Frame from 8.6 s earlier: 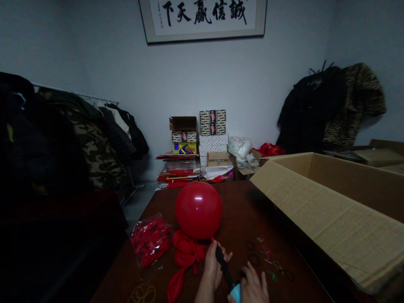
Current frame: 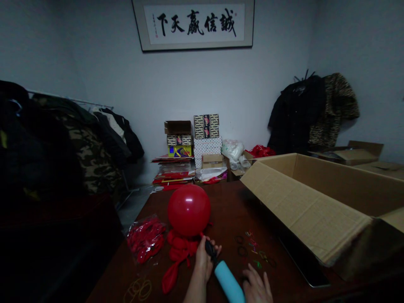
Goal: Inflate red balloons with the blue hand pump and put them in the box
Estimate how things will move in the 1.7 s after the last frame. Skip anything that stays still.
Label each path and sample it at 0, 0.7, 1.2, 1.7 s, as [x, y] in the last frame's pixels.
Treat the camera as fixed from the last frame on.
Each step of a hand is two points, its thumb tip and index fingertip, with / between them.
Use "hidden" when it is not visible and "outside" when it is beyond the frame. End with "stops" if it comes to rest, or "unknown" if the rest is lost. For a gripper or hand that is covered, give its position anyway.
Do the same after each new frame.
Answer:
blue hand pump with black nozzle: [225, 277] [217, 269] [227, 288] [224, 279]
left hand: [206, 236]/[208, 240] [204, 228]/[205, 234] [201, 224]/[200, 228] [202, 225]/[201, 230]
right hand: [245, 291]/[239, 288] [222, 293]/[228, 275] unknown

